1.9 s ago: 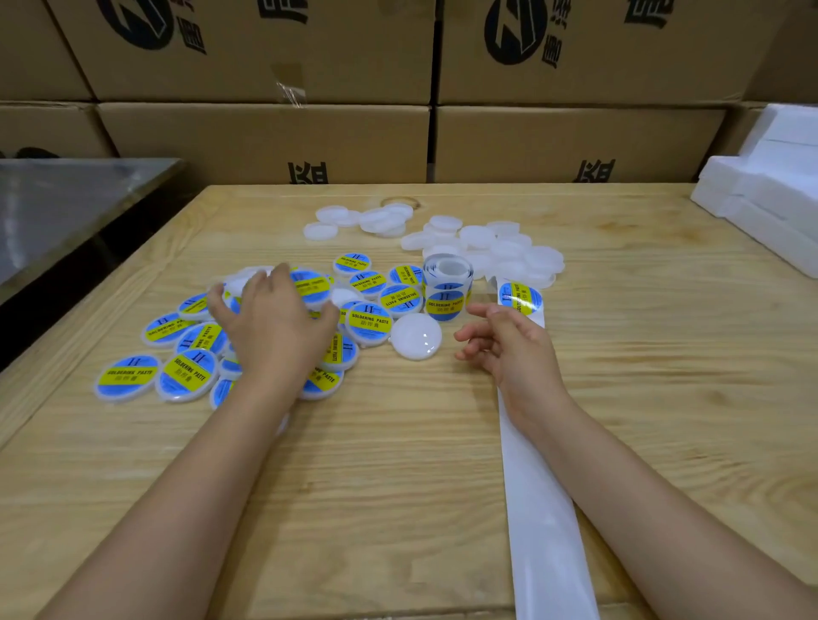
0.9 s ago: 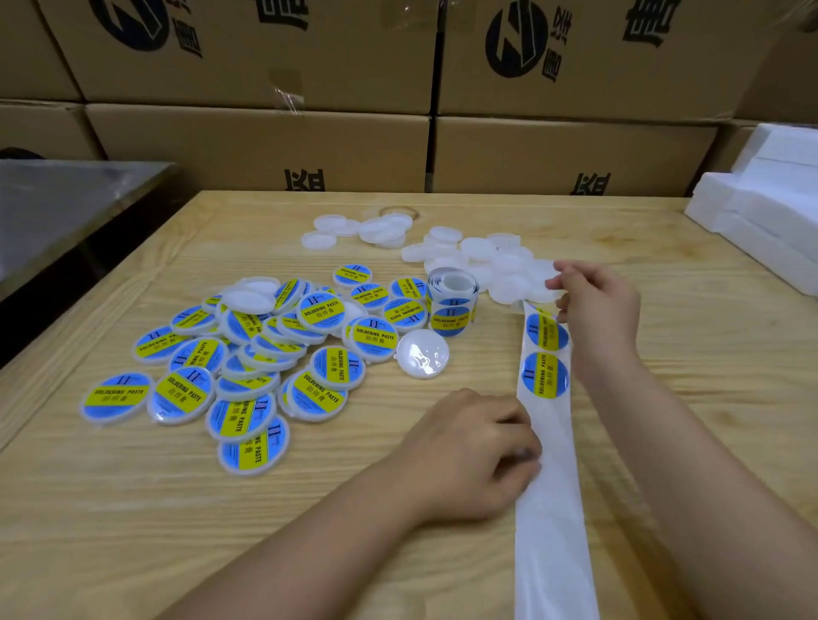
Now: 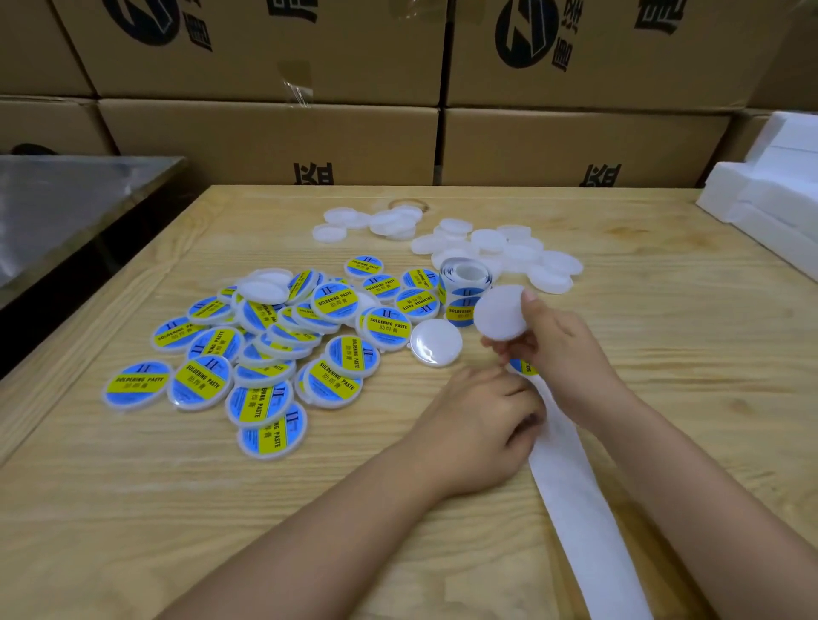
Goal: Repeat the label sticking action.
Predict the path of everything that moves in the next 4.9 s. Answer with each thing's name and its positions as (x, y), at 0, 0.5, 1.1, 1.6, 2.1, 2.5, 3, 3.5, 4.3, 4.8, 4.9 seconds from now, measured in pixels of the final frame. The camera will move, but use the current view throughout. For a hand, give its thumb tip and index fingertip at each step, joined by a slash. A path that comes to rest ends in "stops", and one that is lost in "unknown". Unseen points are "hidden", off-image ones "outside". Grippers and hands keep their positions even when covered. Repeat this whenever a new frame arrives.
white label backing strip: (571, 486) (554, 478) (554, 478) (554, 478) (543, 474) (535, 475) (527, 477) (539, 487) stops
white plastic disc: (502, 313) (490, 332) (476, 344) (552, 391) (526, 369) (520, 368) (509, 363) (486, 349) (484, 342) stops
round blue and yellow label: (523, 366) hidden hidden hidden hidden hidden (540, 366) (548, 328) (491, 335) (483, 341) (482, 342)
left hand: (535, 415)/(532, 411) (506, 374)/(506, 382) (447, 324)/(468, 313) (534, 392)/(526, 386) (515, 369)/(517, 366) (509, 365)/(514, 368) (496, 358)/(502, 356) (468, 344)/(484, 346) (457, 332)/(483, 339) (459, 334)/(474, 343) (459, 334)/(474, 344)
right hand: (522, 289)/(492, 338) (504, 322)/(491, 328) (494, 350)/(501, 363) (555, 304)/(530, 305) (529, 364)/(513, 335) (528, 353)/(526, 339) (529, 366)/(542, 369) (573, 320)/(547, 321) (517, 323)/(490, 321) (502, 331)/(492, 336) (501, 330)/(493, 337)

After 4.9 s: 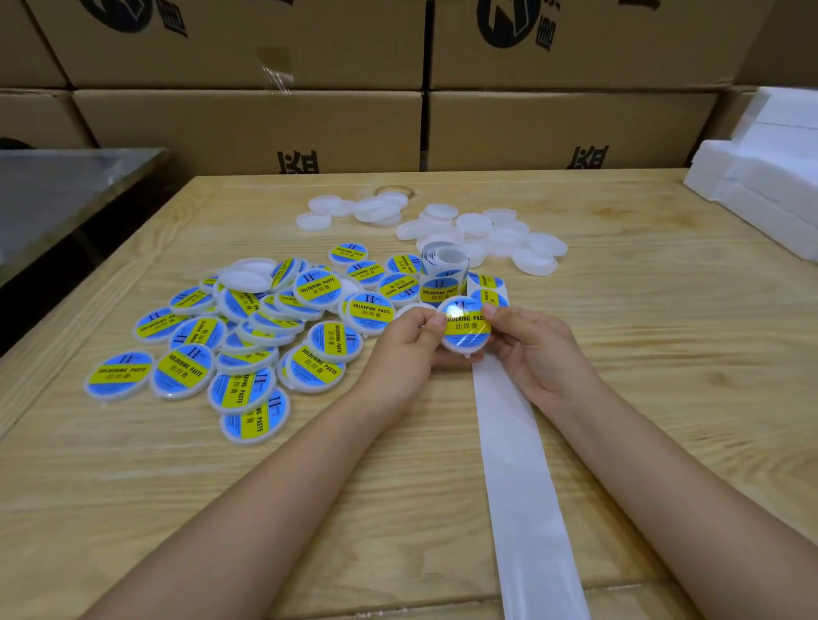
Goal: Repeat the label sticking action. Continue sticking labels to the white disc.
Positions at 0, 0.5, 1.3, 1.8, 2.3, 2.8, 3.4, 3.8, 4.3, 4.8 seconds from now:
white plastic disc: (463, 326) (459, 328) (456, 326) (459, 328) (478, 334) (463, 327) (468, 329) (469, 343) (342, 283) (338, 286)
round blue and yellow label: (464, 323) (459, 328) (456, 326) (459, 328) (478, 334) (463, 327) (468, 329) (469, 343) (342, 283) (338, 286)
round blue and yellow label: (500, 305) (500, 305) (500, 305) (500, 305) (500, 305) (500, 305) (500, 305) (500, 305) (500, 305) (492, 334)
left hand: (441, 317)/(456, 327) (438, 318)/(448, 332) (455, 315)/(459, 322) (435, 315)/(463, 323) (465, 320)/(484, 320) (442, 299)/(463, 292) (455, 334)/(473, 296) (448, 320)/(465, 303) (318, 270)/(334, 246) (331, 289)/(342, 267)
right hand: (481, 311)/(472, 318) (469, 317)/(479, 323) (472, 314)/(483, 319) (471, 310)/(483, 319) (480, 300)/(483, 317) (444, 326)/(447, 289) (484, 303)/(460, 292) (483, 303)/(461, 290) (503, 324)/(486, 306) (495, 343)/(485, 331)

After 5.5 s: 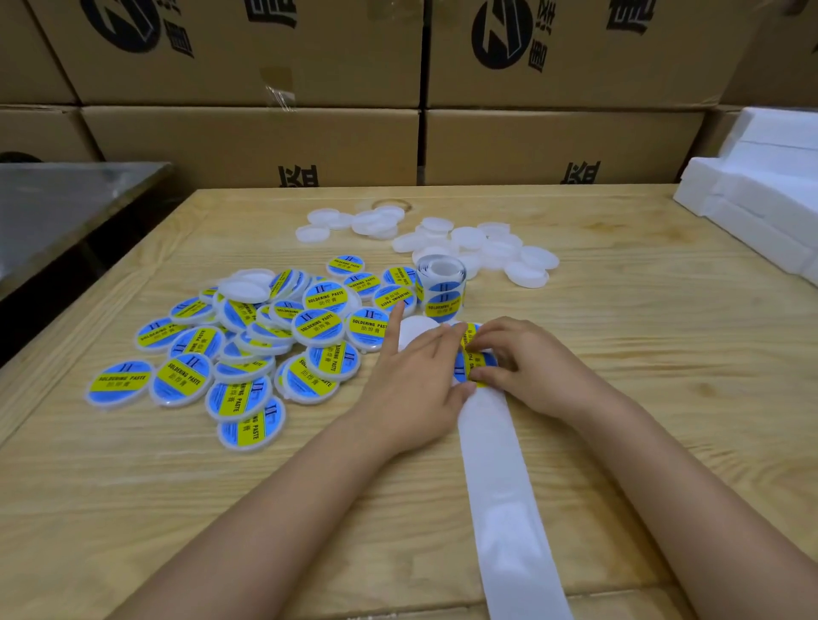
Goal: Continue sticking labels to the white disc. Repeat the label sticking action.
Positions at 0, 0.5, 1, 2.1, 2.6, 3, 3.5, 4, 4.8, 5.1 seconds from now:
white label backing strip: (493, 467) (491, 469) (501, 470) (518, 482) stops
white plastic disc: (418, 332) (418, 332) (418, 332) (422, 334) (430, 326) (437, 330) (443, 326) (449, 325) stops
round blue and yellow label: (476, 364) (479, 367) (488, 377) (470, 316) (445, 330) (448, 328) (459, 318) (460, 318) (453, 325) (451, 327)
left hand: (477, 373)/(469, 311) (476, 382)/(475, 318) (493, 394)/(471, 316) (440, 344)/(412, 315) (445, 342)/(411, 322) (421, 322)/(421, 327) (425, 321)/(423, 323) (433, 319)/(430, 323) stops
right hand: (468, 371)/(463, 344) (473, 369)/(476, 354) (486, 352)/(493, 357) (487, 312)/(484, 314) (471, 321)/(459, 320) (472, 319)/(454, 321) (486, 310)/(467, 308) (483, 312)/(464, 308) (470, 318)/(473, 326) (468, 319)/(472, 328)

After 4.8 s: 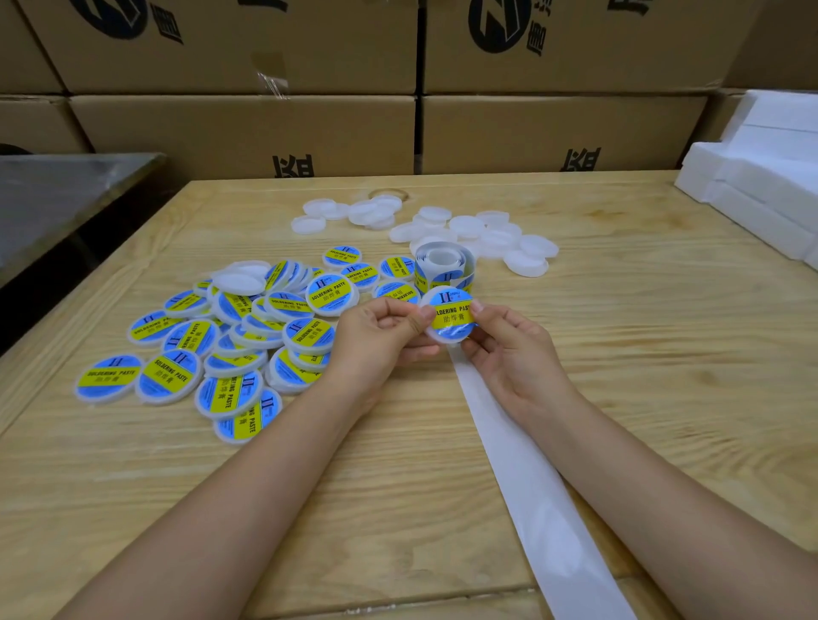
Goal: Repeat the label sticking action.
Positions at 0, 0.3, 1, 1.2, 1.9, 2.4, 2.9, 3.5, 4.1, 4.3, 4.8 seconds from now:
white label backing strip: (525, 473) (525, 473) (525, 473) (525, 473) (525, 473) (525, 473) (525, 473) (525, 473) (506, 464) (499, 464) (492, 461)
white plastic disc: (447, 316) (448, 317) (450, 317) (449, 319) (453, 320) (442, 317) (425, 308) (371, 309) (320, 309) stops
round blue and yellow label: (451, 314) (449, 316) (450, 317) (449, 319) (453, 320) (442, 317) (425, 308) (371, 309) (320, 309) stops
left hand: (432, 310)/(426, 315) (436, 312)/(430, 316) (441, 312)/(435, 319) (436, 315)/(431, 321) (437, 315)/(438, 318) (421, 307)/(429, 296) (405, 311)/(412, 275) (309, 302)/(314, 265) (484, 389)/(463, 372) (482, 390)/(461, 368) (476, 386)/(468, 358)
right hand: (469, 307)/(472, 315) (467, 308)/(470, 317) (466, 310)/(476, 292) (464, 309)/(466, 293) (432, 314)/(465, 311) (469, 305)/(461, 314) (489, 294)/(482, 288) (513, 316)/(498, 303) (473, 344)/(466, 326) (472, 350)/(466, 314) (468, 340)/(468, 319)

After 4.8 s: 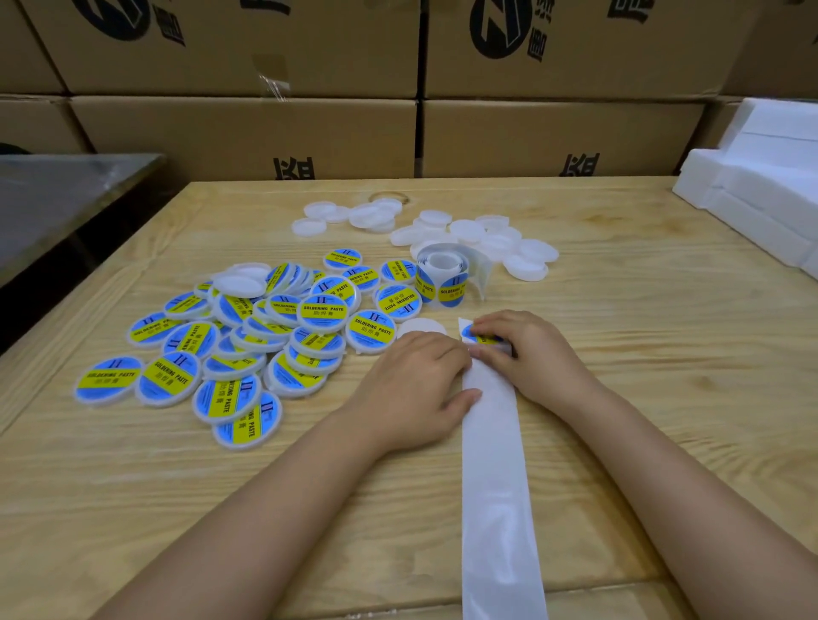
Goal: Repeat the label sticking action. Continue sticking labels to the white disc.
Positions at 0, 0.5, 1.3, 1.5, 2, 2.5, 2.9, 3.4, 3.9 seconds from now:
white plastic disc: (422, 332) (422, 332) (422, 332) (422, 332) (422, 332) (422, 332) (431, 343) (441, 329) (448, 313)
round blue and yellow label: (483, 334) (487, 315) (449, 310) (439, 315) (452, 308) (483, 291) (474, 293) (475, 252) (503, 248)
left hand: (476, 390)/(468, 362) (473, 390)/(459, 370) (431, 307)/(441, 308) (424, 307)/(432, 314) (427, 316)/(439, 288) (436, 338)/(416, 275) (440, 349)/(420, 326) (471, 354)/(432, 283) (434, 323)/(431, 302)
right hand: (469, 344)/(468, 323) (500, 312)/(502, 314) (440, 331)/(469, 299) (462, 308)/(464, 292) (467, 319)/(472, 317) (505, 298)/(504, 303) (497, 299)/(498, 305) (458, 324)/(471, 273) (461, 321)/(491, 266)

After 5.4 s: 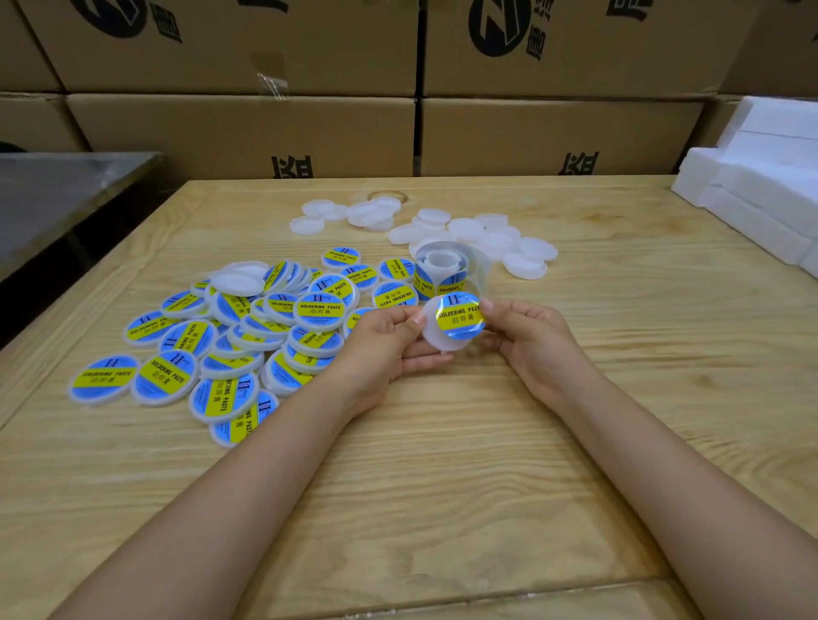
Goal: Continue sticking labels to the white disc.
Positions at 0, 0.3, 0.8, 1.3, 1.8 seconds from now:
white plastic disc: (447, 325) (449, 321) (450, 320) (450, 320) (470, 332)
round blue and yellow label: (460, 316) (454, 316) (451, 319) (449, 319) (470, 332)
left hand: (423, 315)/(444, 316) (426, 313)/(440, 315) (430, 311)/(441, 318) (430, 314)/(442, 320) (446, 328)/(449, 332)
right hand: (480, 305)/(471, 314) (472, 306)/(469, 317) (466, 311)/(473, 324) (462, 311)/(474, 318) (478, 295)/(491, 323)

